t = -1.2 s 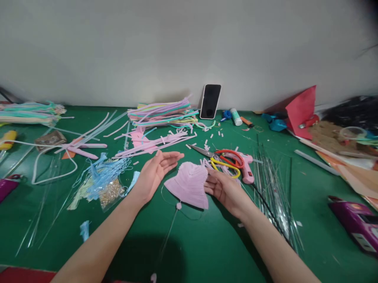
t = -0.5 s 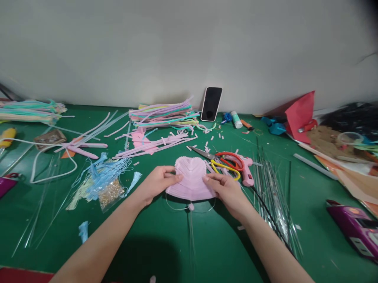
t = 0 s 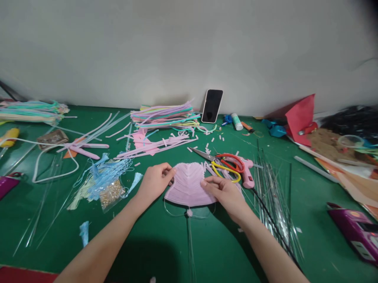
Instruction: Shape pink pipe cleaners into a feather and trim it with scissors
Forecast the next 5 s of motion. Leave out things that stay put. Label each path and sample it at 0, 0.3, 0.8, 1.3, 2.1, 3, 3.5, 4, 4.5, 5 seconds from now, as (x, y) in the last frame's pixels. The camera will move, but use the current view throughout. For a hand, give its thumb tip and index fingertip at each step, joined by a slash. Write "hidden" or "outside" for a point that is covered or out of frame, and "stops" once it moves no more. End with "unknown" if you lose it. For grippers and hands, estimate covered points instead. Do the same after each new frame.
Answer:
bunch of pink pipe cleaners: (161, 146) (161, 146) (161, 146) (163, 149) (179, 147) (195, 188) (188, 196) (186, 195) (199, 194) (207, 189)
left hand: (177, 170)/(173, 178) (161, 160)/(164, 152) (165, 153)/(163, 142) (162, 151)/(164, 146) (184, 148)/(180, 153) (208, 193)/(199, 197) (212, 183)/(210, 197) (213, 182)/(213, 198) (213, 192)/(207, 207) (206, 196)/(186, 206)
right hand: (201, 181)/(202, 185) (205, 177)/(205, 186) (220, 169)/(216, 178) (217, 171)/(215, 181) (207, 166)/(200, 163) (240, 161)/(234, 152) (234, 164)/(230, 154) (223, 168)/(224, 152) (225, 167)/(210, 166) (211, 176)/(197, 179)

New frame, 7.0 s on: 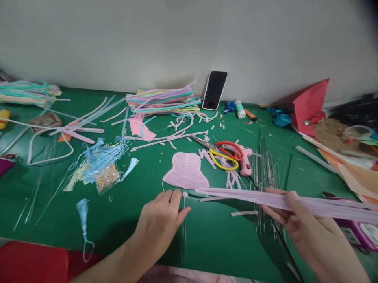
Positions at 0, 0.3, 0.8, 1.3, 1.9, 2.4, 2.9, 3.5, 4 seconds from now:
pink pipe cleaner feather on wire frame: (185, 172) (185, 172) (185, 172) (185, 172) (185, 172) (187, 172) (188, 172) (183, 176) (198, 170)
bunch of pink pipe cleaners: (289, 203) (287, 206) (233, 188) (162, 137) (225, 187) (284, 216) (284, 214) (279, 220) (285, 209)
single pink pipe cleaner: hidden hidden hidden (209, 128) (190, 132) stops
left hand: (183, 209)/(179, 203) (179, 196)/(175, 201) (207, 194)/(203, 197) (162, 143)/(159, 149) (199, 194)/(192, 198) (184, 167)/(172, 144) (184, 157)/(176, 147) (183, 160)/(182, 163) (188, 155)/(190, 156)
right hand: (285, 195)/(277, 196) (287, 195)/(274, 197) (224, 193)/(219, 187) (214, 127)/(218, 123) (210, 182)/(208, 183) (264, 206)/(261, 205) (266, 207)/(260, 207) (262, 205)/(256, 211) (249, 195)/(245, 195)

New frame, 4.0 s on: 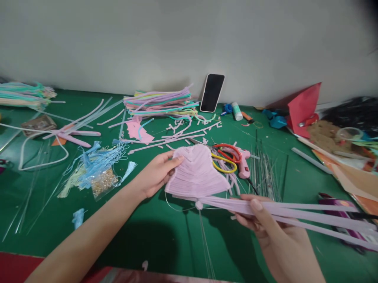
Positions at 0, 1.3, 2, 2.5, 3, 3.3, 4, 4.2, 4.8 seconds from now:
pink pipe cleaner feather on wire frame: (196, 173) (185, 169) (185, 169) (185, 169) (183, 166) stops
bunch of pink pipe cleaners: (283, 211) (207, 187) (203, 186) (201, 186) (196, 184) (195, 184) (193, 182) stops
left hand: (187, 158)/(189, 159) (182, 198)/(185, 190) (185, 216)/(188, 190) (193, 221)/(193, 192) (194, 225)/(193, 198) (193, 219)/(193, 197) (188, 218)/(193, 198) (188, 218)/(193, 199) (186, 204)/(184, 185)
right hand: (247, 198)/(243, 198) (219, 207)/(218, 205) (209, 193)/(196, 188) (192, 178)/(187, 172) (187, 179)/(185, 157) (184, 177)/(181, 153) (186, 178)/(183, 151) (184, 175)/(182, 150) (185, 175)/(182, 150)

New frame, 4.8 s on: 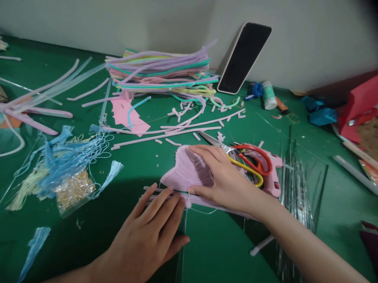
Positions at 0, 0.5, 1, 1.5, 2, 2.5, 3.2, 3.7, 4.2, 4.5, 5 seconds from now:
pink pipe cleaner feather on wire frame: (187, 170) (189, 169) (194, 172) (194, 172) (194, 172) (190, 166) (198, 169) (205, 175) (201, 180) (199, 183) (196, 188)
bunch of pink pipe cleaners: (200, 201) (202, 201) (206, 202) (208, 206) (209, 211) (202, 208) (214, 216) (230, 221) (233, 225) (217, 213) (205, 215)
left hand: (190, 235)/(187, 204) (192, 233)/(192, 206) (188, 229)/(191, 205) (185, 230)/(192, 205) (164, 198)/(170, 187) (162, 185)/(160, 181) (160, 188)/(165, 175) (165, 195)/(174, 183) (164, 204)/(179, 188) (171, 211)/(174, 192) (163, 206)/(165, 210)
right hand: (190, 188)/(188, 150) (194, 185)/(193, 150) (231, 206)/(230, 211) (220, 211)/(224, 215) (218, 201)/(215, 206) (181, 197)/(176, 194) (172, 193)/(171, 191) (177, 201)/(174, 191) (190, 216)/(183, 206) (198, 209)/(180, 198) (207, 202)/(190, 199)

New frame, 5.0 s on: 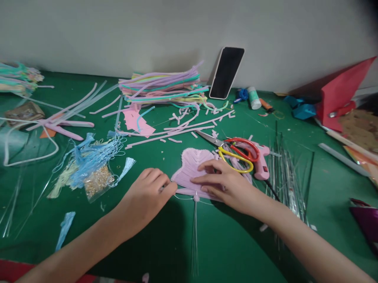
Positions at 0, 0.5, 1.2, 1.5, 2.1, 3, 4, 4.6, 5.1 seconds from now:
pink pipe cleaner feather on wire frame: (194, 169) (196, 168) (196, 168) (196, 168) (196, 168) (196, 168) (197, 167) (205, 172) (205, 172)
bunch of pink pipe cleaners: (204, 194) (200, 190) (199, 193) (198, 190) (198, 190) (200, 189) (201, 193) stops
left hand: (169, 188)/(171, 193) (179, 213)/(184, 189) (201, 237)/(200, 200) (203, 240)/(199, 197) (211, 235)/(199, 191) (213, 226)/(207, 191) (217, 235)/(203, 195) (213, 229)/(198, 194) (212, 232)/(199, 193)
right hand: (205, 185)/(192, 183) (201, 187)/(192, 182) (199, 184)/(192, 178) (200, 186)/(192, 177) (201, 183)/(192, 176) (212, 187)/(211, 184) (196, 181)/(195, 179) stops

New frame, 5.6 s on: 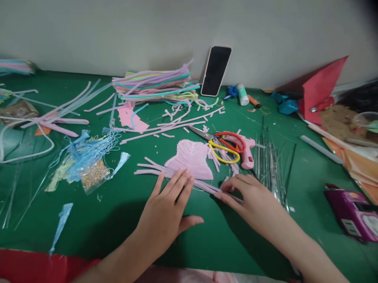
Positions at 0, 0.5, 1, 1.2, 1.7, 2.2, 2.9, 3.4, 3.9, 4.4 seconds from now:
bunch of pink pipe cleaners: (193, 182) (194, 182) (192, 181) (191, 181) (188, 182) (187, 184) (184, 181) stops
left hand: (203, 218)/(193, 180) (205, 222)/(197, 182) (210, 224)/(202, 183) (208, 221)/(199, 182) (198, 217)/(196, 184) (171, 202)/(192, 187) (192, 227)/(196, 186) (192, 226)/(198, 189) (192, 221)/(198, 189) (194, 221)/(194, 183)
right hand: (218, 191)/(225, 194) (215, 184)/(216, 188) (207, 215)/(206, 190) (204, 216)/(213, 182) (232, 183)/(229, 179) (233, 192)/(228, 185) (217, 211)/(219, 212) (233, 196)/(233, 195) (226, 201)/(219, 201) (230, 199)/(222, 188)

